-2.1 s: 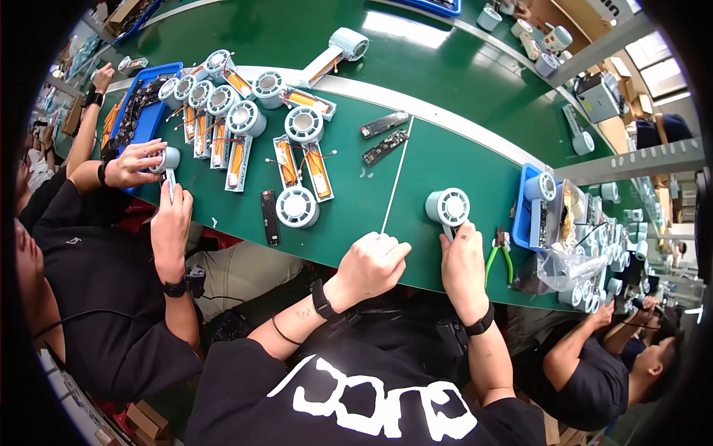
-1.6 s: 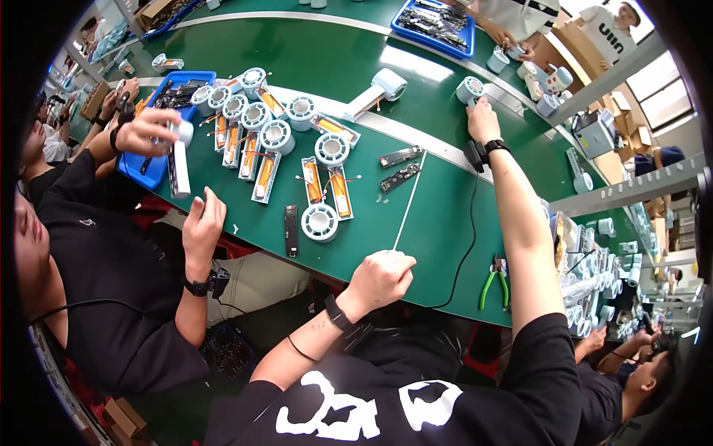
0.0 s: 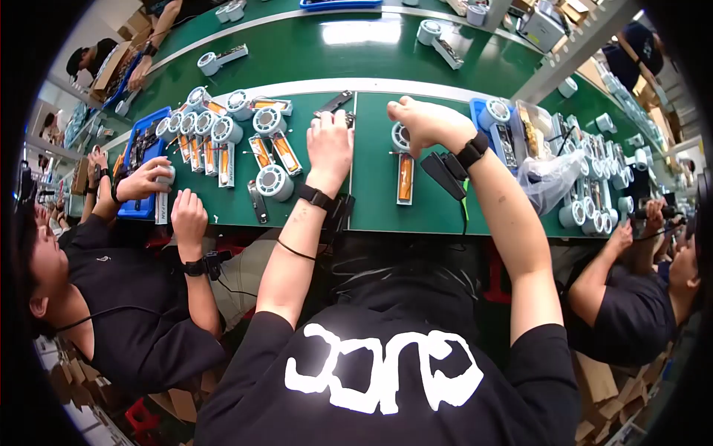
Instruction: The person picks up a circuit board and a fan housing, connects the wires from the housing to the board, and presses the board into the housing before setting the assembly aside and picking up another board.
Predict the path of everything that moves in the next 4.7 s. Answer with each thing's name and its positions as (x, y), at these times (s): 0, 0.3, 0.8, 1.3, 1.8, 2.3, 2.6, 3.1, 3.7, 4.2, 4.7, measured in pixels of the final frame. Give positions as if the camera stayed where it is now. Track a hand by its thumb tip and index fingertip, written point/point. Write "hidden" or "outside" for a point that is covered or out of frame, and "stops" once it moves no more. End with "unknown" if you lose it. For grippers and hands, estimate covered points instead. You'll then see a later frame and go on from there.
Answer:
light blue fan housing with orange battery: (404, 159) (412, 156) (412, 156) (412, 156) (413, 159) (398, 173) (400, 172) (399, 173) (397, 169) (399, 168) (398, 163)
black circuit board: (348, 119) (354, 145) (382, 220) (368, 230) (366, 227) (367, 211) (384, 208) (358, 195) (374, 190) stops
left hand: (351, 129)/(345, 113) (352, 152)/(348, 138) (377, 225)/(378, 207) (364, 224)/(365, 209) (362, 213)/(363, 212) (384, 212)/(384, 207) (400, 204)/(397, 202) (377, 188)/(374, 182) (391, 185)/(386, 182) (389, 182)/(390, 185) (371, 182)/(383, 173)
right hand: (422, 153)/(401, 122) (433, 179)/(438, 160) (404, 216)/(403, 204) (391, 236)/(389, 232) (396, 195)/(423, 162) (408, 198)/(406, 176) (414, 192)/(404, 182) (399, 184)/(397, 173) (401, 186)/(398, 179) (401, 184)/(397, 177) (393, 183)/(392, 177)

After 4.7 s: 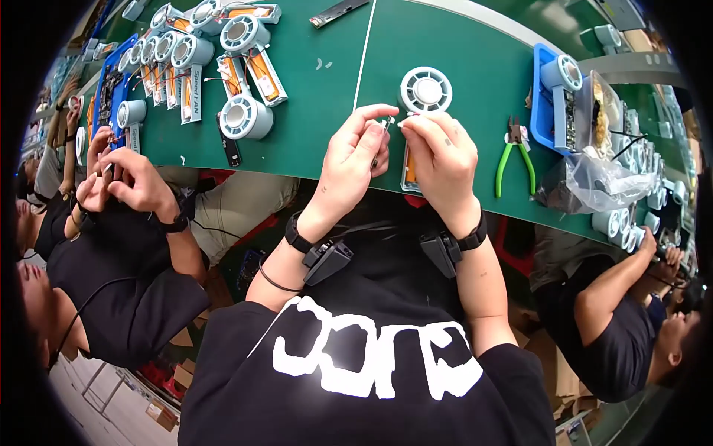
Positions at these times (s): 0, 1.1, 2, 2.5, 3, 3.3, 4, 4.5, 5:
light blue fan housing with orange battery: (422, 108) (425, 111) (422, 114) (424, 117) (429, 124) (415, 108) (420, 107) stops
black circuit board: (381, 136) (392, 130) (401, 143) (428, 184) (461, 177) (447, 170) (473, 169) (482, 177) (470, 183)
left hand: (379, 124)/(397, 112) (386, 127)/(400, 116) (396, 144)/(413, 131) (414, 177)/(427, 152) (434, 150)/(439, 141) (429, 140)/(430, 130) (454, 153)/(446, 146) (455, 166)/(449, 158) (451, 167)/(446, 161)
right hand: (409, 129)/(410, 123) (407, 132)/(407, 125) (410, 141)/(420, 129) (420, 188)/(444, 150) (456, 181)/(466, 140) (443, 180)/(451, 136) (474, 171)/(483, 135) (485, 176)/(492, 149) (472, 179)/(482, 160)

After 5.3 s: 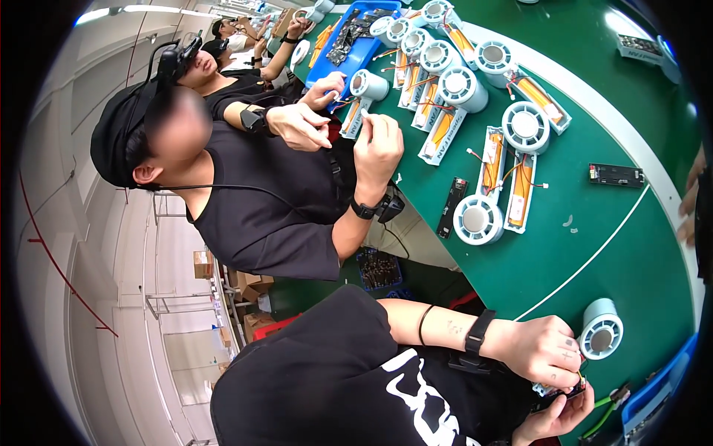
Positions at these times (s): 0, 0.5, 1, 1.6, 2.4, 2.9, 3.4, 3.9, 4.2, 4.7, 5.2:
light blue fan housing with orange battery: (597, 338) (597, 338) (597, 338) (581, 358) (569, 363) (577, 314) (578, 321) (576, 333) (562, 357) (556, 357) (558, 351)
black circuit board: (565, 395) (565, 379) (568, 368) (573, 355) (562, 383) (582, 335) (588, 334) (591, 341) (573, 359) (573, 354) (573, 353)
small white sticker: hidden hidden hidden hidden hidden (517, 391) (529, 389) (529, 383) (523, 379) stops
left hand: (564, 380)/(567, 375) (553, 380)/(560, 373) (559, 361)/(569, 349) (594, 345)/(619, 299) (607, 284)/(622, 310) (595, 219)/(616, 261) (607, 227)/(621, 277) (614, 239)/(623, 282) (614, 247)/(620, 289) (603, 248)/(612, 287) (594, 237)/(622, 279)
right hand: (565, 397)/(586, 384) (553, 385)/(580, 374) (563, 366)/(587, 359) (561, 338)/(593, 334) (544, 364)/(583, 350) (537, 379)/(539, 374) (543, 372)/(548, 370) (538, 361)/(545, 360) (545, 359)/(574, 350) (540, 353)/(556, 340) (547, 351)/(538, 341)

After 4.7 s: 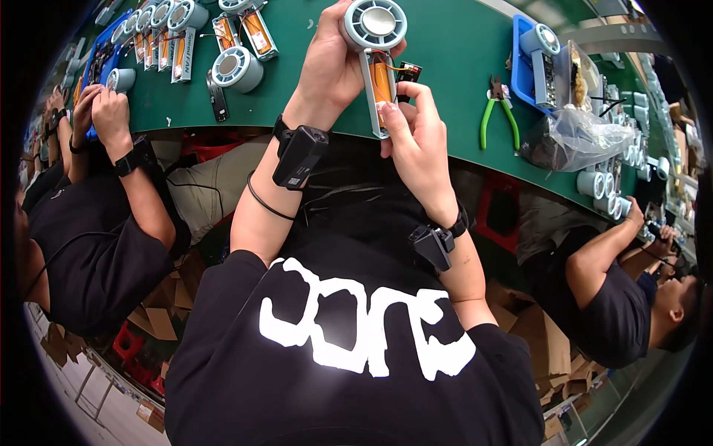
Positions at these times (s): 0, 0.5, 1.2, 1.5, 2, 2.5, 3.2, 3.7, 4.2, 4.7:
black circuit board: (408, 77) (409, 80) (402, 83) (409, 90) (407, 120) (406, 127) (405, 123) (405, 111) (400, 102) (390, 100)
left hand: outside/(375, 5) (334, 2)/(385, 6) (361, 29)/(363, 25) (365, 99)/(372, 90) (385, 99)/(388, 89) (389, 97)/(394, 88) (388, 97)/(394, 86) (392, 98)/(397, 87) (392, 99)/(393, 87) (377, 96)/(368, 81)
right hand: (379, 102)/(387, 94) (382, 94)/(373, 109) (415, 75)/(421, 73) (410, 79)/(414, 72) (409, 114)/(404, 85) (407, 117)/(402, 89) (404, 115)/(402, 86) (404, 112)/(402, 83) (405, 110)/(397, 84) (394, 107)/(387, 79)

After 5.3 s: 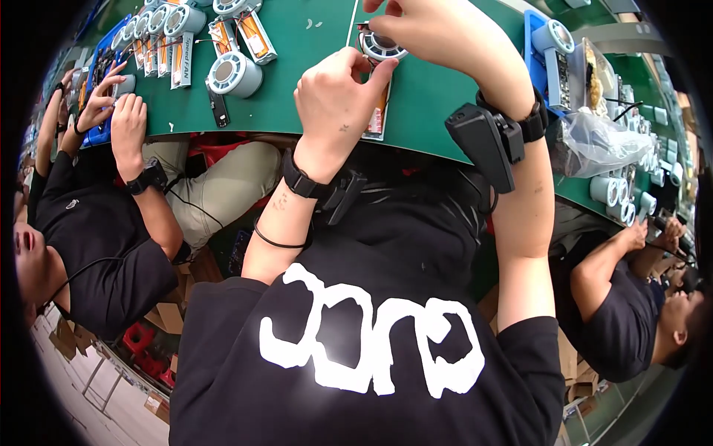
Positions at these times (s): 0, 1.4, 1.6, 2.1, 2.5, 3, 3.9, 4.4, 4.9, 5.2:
light blue fan housing with orange battery: (382, 65) (390, 49) (390, 49) (395, 57) (394, 59) (382, 68) (382, 74) (384, 66) stops
black circuit board: hidden (416, 95) (418, 94) (414, 97) (406, 96) (415, 90) (433, 110) (429, 108) (425, 105) (404, 78)
small white sticker: (375, 120) hidden hidden (361, 126) hidden hidden (369, 120) hidden hidden hidden
left hand: (386, 67)/(363, 74) (405, 93)/(388, 86) (405, 91)/(391, 83) (409, 97)/(398, 85) (393, 103)/(387, 85) (393, 105)/(383, 80) (384, 80)/(375, 68) (386, 81)/(380, 67) (385, 75)/(378, 72) (386, 73)/(382, 68)
right hand: (387, 13)/(382, 11) (415, 107)/(418, 83) (414, 104)/(418, 82) (415, 109)/(412, 85) (411, 105)/(404, 83) (421, 99)/(406, 81) (430, 87)/(409, 80) (428, 85)/(407, 79) (421, 81)/(405, 74) (407, 84)/(406, 70)

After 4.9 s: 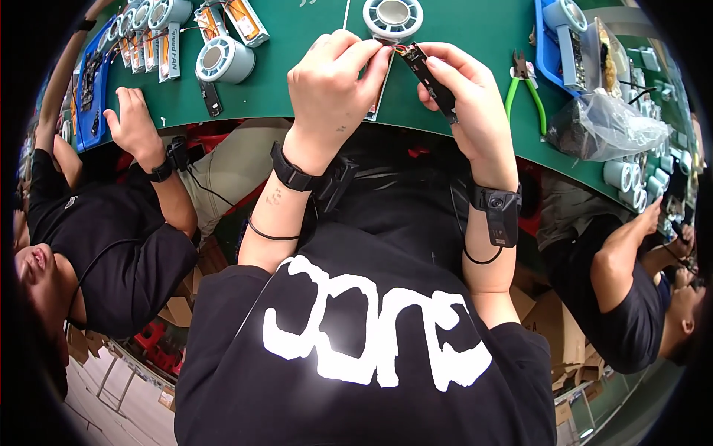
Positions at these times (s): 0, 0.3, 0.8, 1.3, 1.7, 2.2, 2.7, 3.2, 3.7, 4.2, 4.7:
light blue fan housing with orange battery: (388, 41) (388, 39) (391, 42) (391, 44) (391, 38) (391, 40) (390, 44) (393, 42) (393, 42) outside outside
black circuit board: (431, 83) (408, 54) (410, 55) (415, 69) (405, 64) (424, 72) (413, 75) (413, 65) (406, 63) outside outside
left hand: (387, 52)/(379, 49) (387, 49)/(383, 45) (375, 64)/(388, 44) (371, 78)/(382, 47) (370, 80)/(384, 44) (377, 72)/(396, 42) (368, 76)/(392, 45) (368, 78)/(384, 51) (362, 79)/(376, 60) (352, 83)/(368, 76) (365, 84)/(381, 79)
right hand: (426, 57)/(409, 51) (411, 61)/(409, 46) (410, 61)/(410, 45) (405, 65)/(411, 45) (399, 63)/(405, 40) (412, 70)/(417, 46) (399, 71)/(406, 47) (402, 61)/(411, 41) (394, 70)/(416, 41) outside unknown

